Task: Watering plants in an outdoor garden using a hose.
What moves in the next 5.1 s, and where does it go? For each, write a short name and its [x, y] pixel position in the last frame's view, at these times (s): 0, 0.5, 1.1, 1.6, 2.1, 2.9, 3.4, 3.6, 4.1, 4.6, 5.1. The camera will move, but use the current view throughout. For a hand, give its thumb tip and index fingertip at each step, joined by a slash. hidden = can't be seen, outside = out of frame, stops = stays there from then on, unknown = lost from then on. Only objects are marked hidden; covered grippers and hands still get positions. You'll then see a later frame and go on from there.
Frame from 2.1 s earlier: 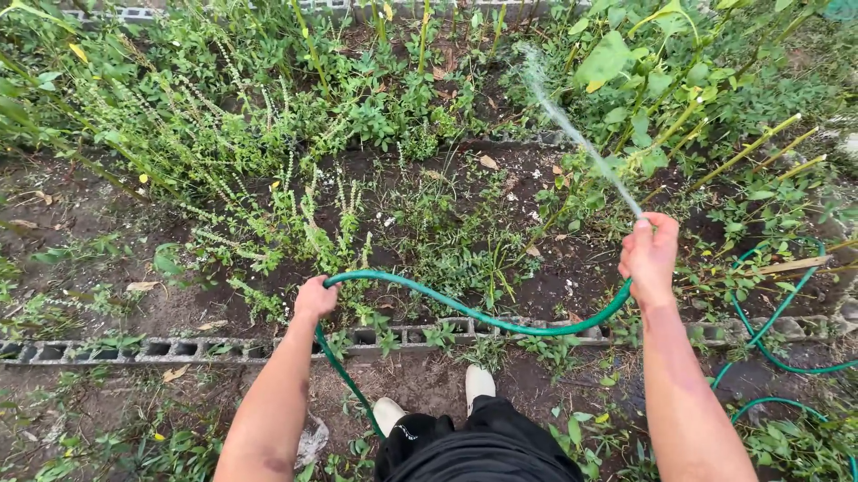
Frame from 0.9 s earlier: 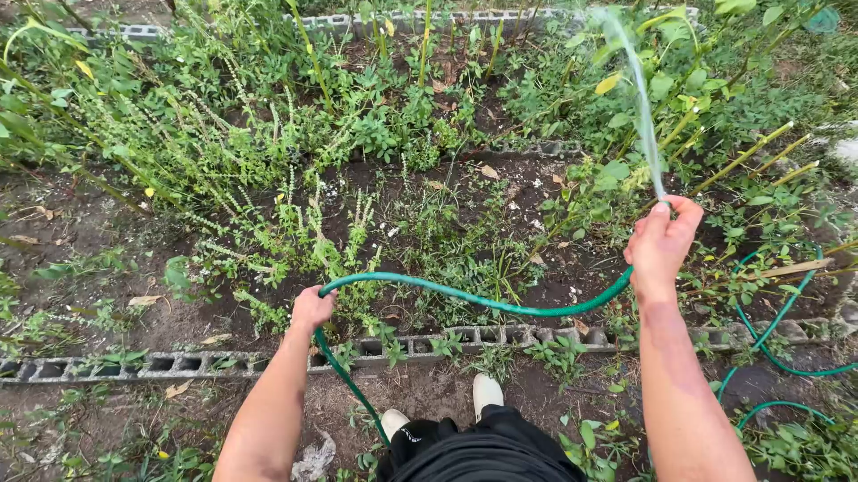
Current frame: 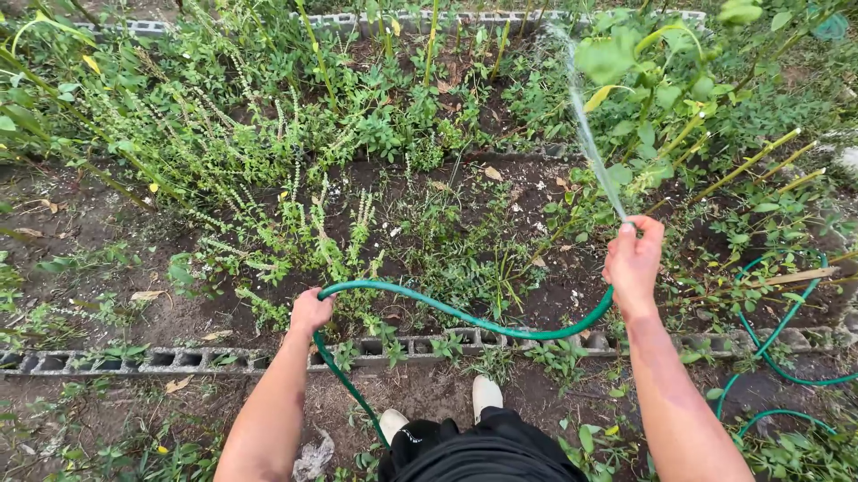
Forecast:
left hand: [333, 293]/[329, 297] [333, 294]/[330, 299] [333, 297]/[331, 300] [334, 301]/[332, 303] [338, 302]/[334, 306] [332, 311]/[328, 314] [323, 322]/[321, 324] stops
right hand: [629, 224]/[631, 222] [618, 218]/[621, 216] [621, 207]/[623, 205] [631, 202]/[636, 197] [617, 210]/[621, 205] [590, 227]/[591, 223] [593, 202]/[595, 198] [595, 189]/[596, 185] [600, 178]/[602, 175] [612, 174]/[614, 173] [605, 184]/[607, 181]

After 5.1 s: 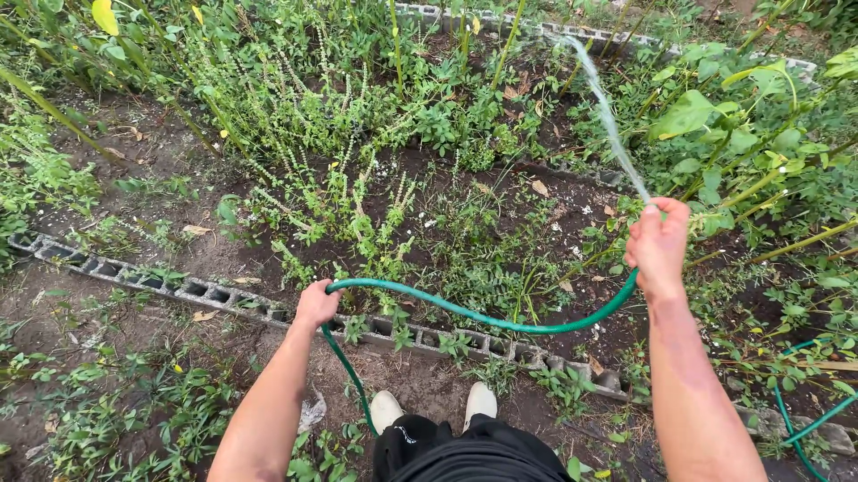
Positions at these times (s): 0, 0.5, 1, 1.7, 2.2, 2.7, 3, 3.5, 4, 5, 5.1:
green garden hose: [488, 320] [474, 332] [467, 337] [462, 338] [464, 340] [467, 352] [470, 354] [480, 334] [483, 330] [488, 342] [486, 350]
left hand: [342, 289]/[341, 293] [341, 292]/[340, 295] [336, 297]/[335, 301] [335, 299]/[334, 299] stops
right hand: [647, 208]/[650, 205] [606, 223]/[610, 218] [581, 227]/[585, 222] [560, 234]/[563, 229] [569, 237]/[573, 234] [582, 247]/[584, 247] [599, 249]/[602, 248] [634, 228]/[636, 228] [643, 215]/[643, 217] [646, 229]/[647, 230] [632, 232]/[633, 232]

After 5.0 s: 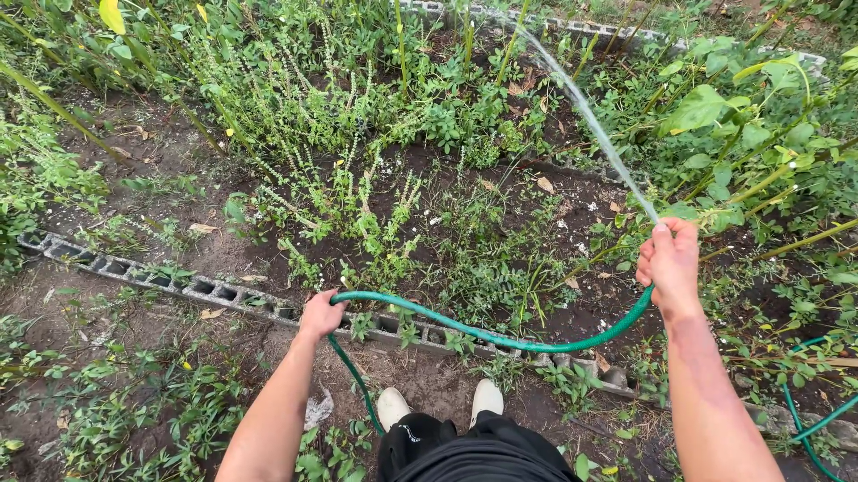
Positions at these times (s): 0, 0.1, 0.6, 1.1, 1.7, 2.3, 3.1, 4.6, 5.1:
green garden hose: [499, 339] [497, 347] [505, 359] [540, 355] [456, 332] [329, 363] [278, 398] [175, 434] [220, 425]
left hand: [346, 301]/[343, 298] [346, 303]/[343, 302] [344, 333]/[339, 333] [376, 404]/[362, 419] outside outside outside outside outside
right hand: [658, 225]/[659, 226] [644, 227]/[645, 228] [593, 212]/[592, 212] [529, 178]/[538, 182] [380, 158]/[386, 160] [199, 230]/[212, 229] [121, 310]/[127, 308] outside [44, 369]/[40, 373]

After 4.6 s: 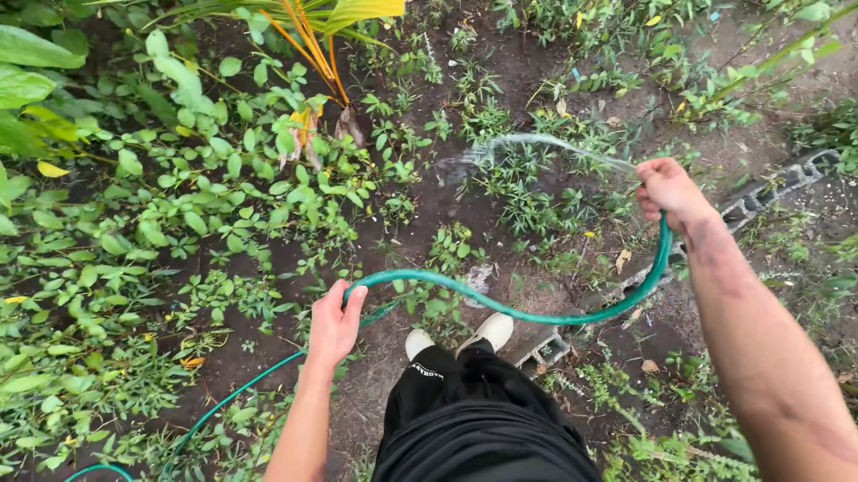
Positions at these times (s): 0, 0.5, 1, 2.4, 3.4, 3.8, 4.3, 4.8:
green garden hose: [530, 317] [508, 352] [540, 374] [631, 295] [585, 283] [619, 277] [661, 256] [654, 269]
left hand: [364, 289]/[352, 300] [338, 299]/[329, 309] [365, 282]/[356, 289] [504, 205]/[484, 220] [472, 181]/[454, 193] [524, 159]/[502, 171] [571, 131]/[542, 146] [593, 133]/[562, 147]
right hand: [636, 172]/[637, 170] [676, 235]/[674, 232] [754, 298]/[755, 304] [754, 210]/[755, 209] [793, 241]/[791, 250] [829, 236]/[829, 240] outside/[849, 234] [825, 239]/[820, 252]

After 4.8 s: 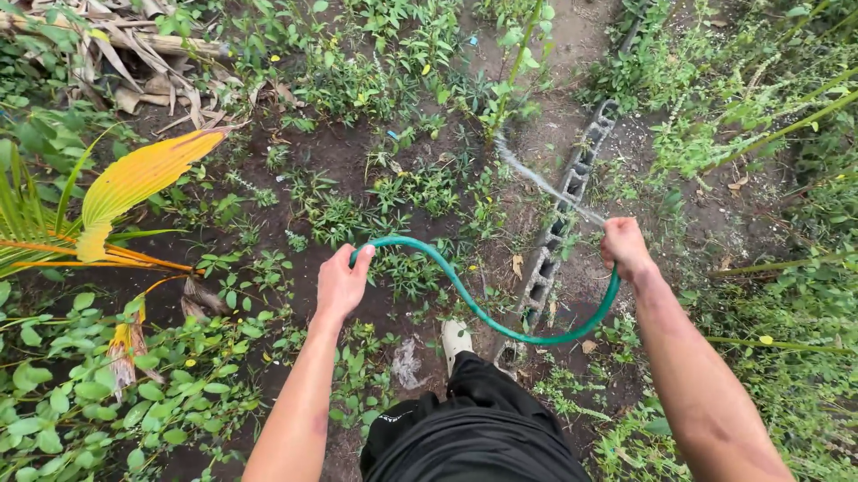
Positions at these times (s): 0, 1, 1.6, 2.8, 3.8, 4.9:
green garden hose: [493, 325] [474, 299] [478, 306] [474, 305] [467, 309] [460, 297]
left hand: [369, 248]/[356, 266] [327, 264]/[318, 286] [334, 269]/[324, 292] [333, 277]/[326, 298] [333, 285]/[324, 306] [317, 288]/[311, 309]
right hand: [605, 219]/[608, 233] [583, 163]/[583, 176] [581, 179]/[577, 192] [561, 184]/[556, 191] [531, 188]/[534, 188] [516, 160]/[521, 160]

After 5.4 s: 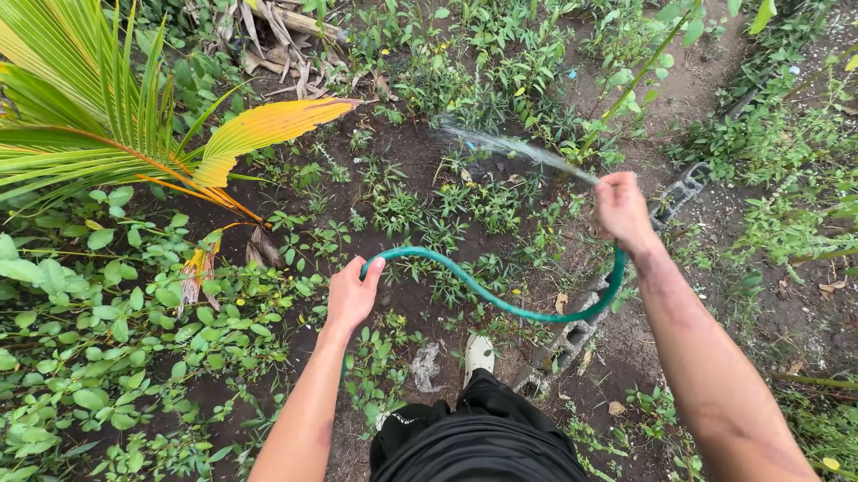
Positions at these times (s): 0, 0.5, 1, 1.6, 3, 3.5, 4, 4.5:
green garden hose: [512, 309] [503, 298] [494, 285] [488, 292] [461, 322] [458, 315] [451, 313] [428, 310]
left hand: [381, 260]/[367, 280] [376, 257]/[363, 276] [368, 259]/[355, 277] [360, 264]/[349, 285] [320, 326]/[313, 345] [319, 334]/[316, 354] [314, 340]/[309, 357] [298, 351]/[298, 375]
right hand: [599, 184]/[603, 183] [582, 174]/[587, 172] [569, 158]/[575, 155] [552, 159]/[556, 155] [492, 184]/[497, 185] [485, 179]/[488, 180] [469, 175]/[472, 175] [436, 176]/[439, 172]

